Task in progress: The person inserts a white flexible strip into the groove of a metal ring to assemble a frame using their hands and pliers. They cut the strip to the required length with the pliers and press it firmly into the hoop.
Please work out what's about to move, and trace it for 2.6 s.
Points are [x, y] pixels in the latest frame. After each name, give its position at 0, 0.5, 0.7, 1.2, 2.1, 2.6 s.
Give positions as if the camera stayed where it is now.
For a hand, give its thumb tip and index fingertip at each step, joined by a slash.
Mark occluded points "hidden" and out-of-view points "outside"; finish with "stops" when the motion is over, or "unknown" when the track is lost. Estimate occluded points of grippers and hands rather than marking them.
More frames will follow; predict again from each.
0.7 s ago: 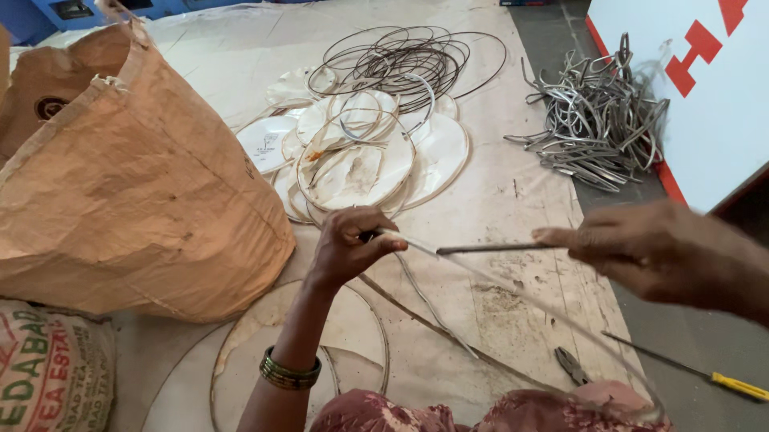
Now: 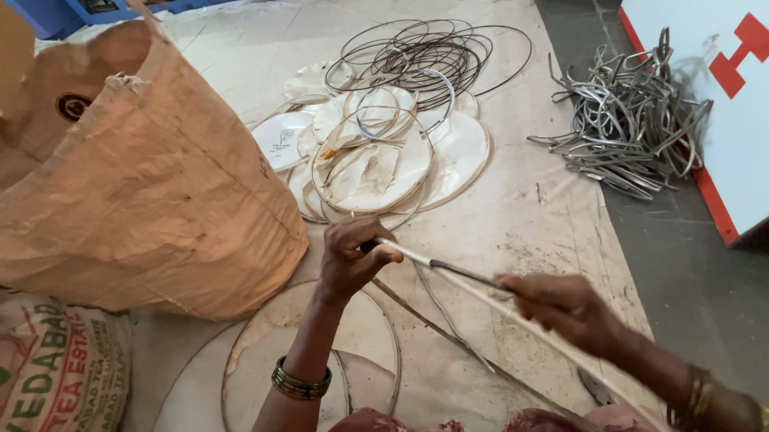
large metal hoop with white strip: [511, 341] [499, 291] [506, 291] [493, 279] [489, 272] [556, 216]
screwdriver with dark metal shaft: [490, 283] [561, 212] [547, 223] [528, 223] [502, 233] [495, 189]
left hand: [407, 253]/[389, 245] [435, 206]/[414, 219] [436, 201]/[421, 213] [433, 214]/[410, 212] [428, 196]/[407, 208] [429, 167]/[425, 177]
right hand: [517, 303]/[496, 277] [625, 247]/[584, 209] [587, 253]/[559, 214] [548, 240]/[558, 233] [523, 251]/[523, 271] [510, 212]/[512, 242]

